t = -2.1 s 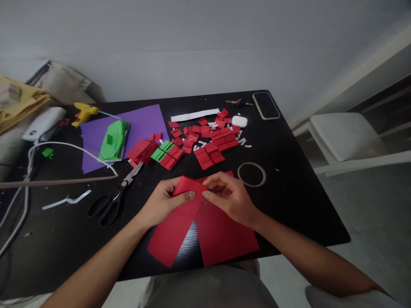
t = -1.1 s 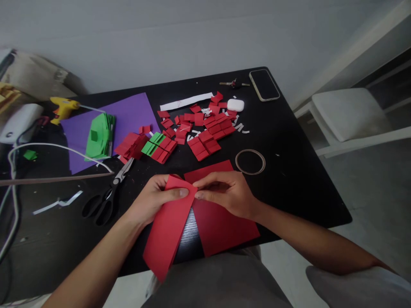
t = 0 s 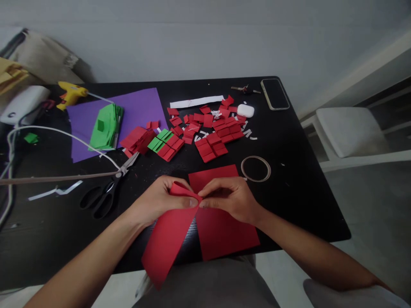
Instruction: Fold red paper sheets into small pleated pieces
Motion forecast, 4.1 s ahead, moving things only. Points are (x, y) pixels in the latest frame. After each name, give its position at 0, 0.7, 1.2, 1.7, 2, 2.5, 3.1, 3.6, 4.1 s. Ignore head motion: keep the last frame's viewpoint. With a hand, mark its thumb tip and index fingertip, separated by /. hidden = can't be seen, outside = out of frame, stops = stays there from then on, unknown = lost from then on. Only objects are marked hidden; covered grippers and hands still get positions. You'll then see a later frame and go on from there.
folded red paper strip: (170, 233) (171, 233) (170, 233) (170, 229) (171, 229) (172, 230) (176, 221) (171, 221) (180, 222)
left hand: (200, 203)/(195, 201) (201, 201)/(196, 200) (201, 202)/(197, 201) (199, 196)/(194, 194) (201, 195)/(195, 195) (185, 171)/(179, 185) (188, 171)/(185, 178) (190, 174)/(186, 182) (196, 189)/(188, 199)
right hand: (198, 209)/(199, 196) (198, 209)/(199, 196) (198, 209)/(199, 197) (198, 199)/(200, 197) (199, 194)/(201, 199) (204, 185)/(206, 191) (206, 179)/(208, 185) (204, 184)/(206, 190) (205, 176)/(206, 182)

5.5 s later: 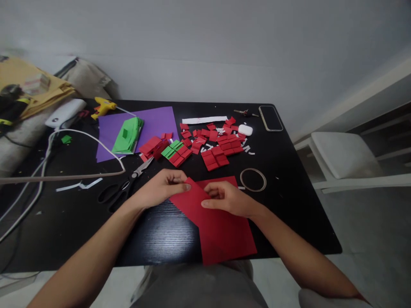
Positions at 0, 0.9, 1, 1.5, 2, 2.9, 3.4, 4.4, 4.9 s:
folded red paper strip: (205, 214) (215, 205) (215, 206) (216, 198) (194, 203) (191, 245) (191, 243) (192, 245) (193, 218)
flat red paper sheet: (225, 222) (225, 222) (225, 222) (225, 222) (227, 214) (247, 195) stops
left hand: (194, 186)/(184, 190) (203, 196)/(195, 166) (202, 194)/(195, 167) (205, 195)/(201, 197) (173, 214)/(180, 212) (182, 269)/(191, 262) (183, 265)/(191, 260) (185, 262)/(188, 255) (184, 210)/(192, 201)
right hand: (201, 206)/(202, 200) (208, 184)/(205, 181) (209, 183)/(206, 180) (218, 173)/(216, 169) (215, 219)/(208, 210) (208, 265)/(198, 263) (208, 261)/(198, 260) (206, 260)/(199, 254) (209, 204)/(203, 198)

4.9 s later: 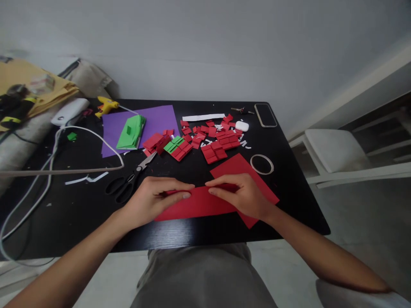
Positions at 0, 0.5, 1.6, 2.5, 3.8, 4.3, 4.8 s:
folded red paper strip: (196, 203) (192, 195) (193, 193) (193, 193) (190, 194) stops
left hand: (187, 196)/(194, 189) (187, 185)/(191, 185) (191, 202)/(197, 192) (193, 202)/(197, 191) (159, 226)/(162, 211) (203, 228)/(204, 202) (173, 234)/(172, 205)
right hand: (209, 191)/(205, 185) (204, 184)/(199, 182) (206, 202)/(195, 200) (215, 196)/(198, 188) stops

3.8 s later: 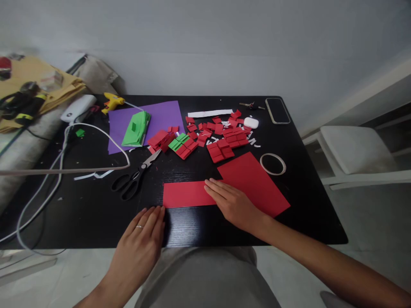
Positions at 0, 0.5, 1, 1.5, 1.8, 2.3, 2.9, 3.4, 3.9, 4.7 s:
folded red paper strip: (195, 193) (194, 193) (193, 193) (196, 193) (196, 193) (201, 194) (198, 193) (195, 186) (204, 158) (205, 155)
left hand: (163, 224)/(166, 209) (207, 228)/(209, 202) (177, 233)/(176, 204) (179, 229)/(177, 203) (178, 229)/(176, 203) (192, 194)/(193, 185) (208, 187)/(204, 183) (198, 176)/(196, 174) (186, 156)/(184, 150) (187, 163)/(181, 138)
right hand: (220, 196)/(203, 188) (220, 198)/(204, 188) (221, 197)/(204, 188) (208, 216)/(198, 205) (233, 215)/(222, 203) (218, 194)/(213, 178) (214, 174)/(214, 172) (217, 174)/(216, 159) (232, 155)/(233, 151) (228, 162)/(228, 156)

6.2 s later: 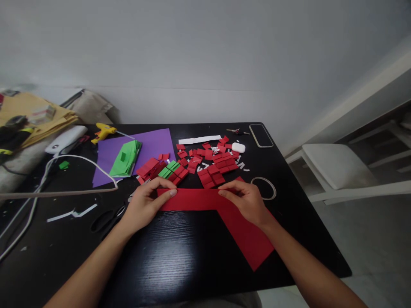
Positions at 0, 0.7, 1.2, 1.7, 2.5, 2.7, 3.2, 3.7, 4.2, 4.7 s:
folded red paper strip: (195, 199) (180, 249) (191, 241) (193, 248) (191, 251) (191, 249) (183, 255) (182, 259) (181, 261) (183, 255)
left hand: (176, 190)/(174, 191) (208, 219)/(208, 221) (205, 210)/(194, 211) (195, 205)/(193, 200) (198, 209)/(195, 207) (200, 212)/(196, 207) (200, 216)/(196, 217) (202, 220)/(199, 221) (202, 221)/(200, 222) (201, 218)/(199, 219)
right hand: (218, 190)/(218, 190) (210, 221)/(203, 223) (211, 201)/(207, 192) (201, 212)/(203, 198) (200, 216)/(201, 208) (201, 216)/(202, 208) (202, 218)/(200, 211) (202, 222)/(201, 215) stops

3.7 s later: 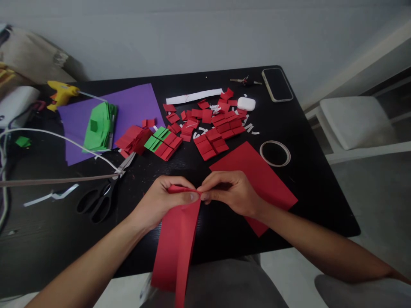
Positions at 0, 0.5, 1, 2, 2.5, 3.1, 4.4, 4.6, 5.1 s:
folded red paper strip: (177, 241) (177, 243) (179, 235) (183, 225) (174, 230) (191, 188) (212, 212) (217, 222) (221, 225)
left hand: (201, 196)/(197, 196) (201, 197)/(199, 197) (199, 193)/(197, 194) (197, 182)/(196, 185) (198, 184)/(199, 185) (193, 193)/(190, 196) (192, 180)/(184, 168) (198, 187)/(190, 177) (198, 191)/(199, 186)
right hand: (200, 199)/(199, 191) (200, 200)/(199, 192) (199, 198)/(199, 189) (205, 182)/(208, 186) (200, 185)/(205, 191) (221, 154)/(222, 162) (196, 194)/(193, 181) (198, 188)/(199, 178) (200, 189)/(203, 181)

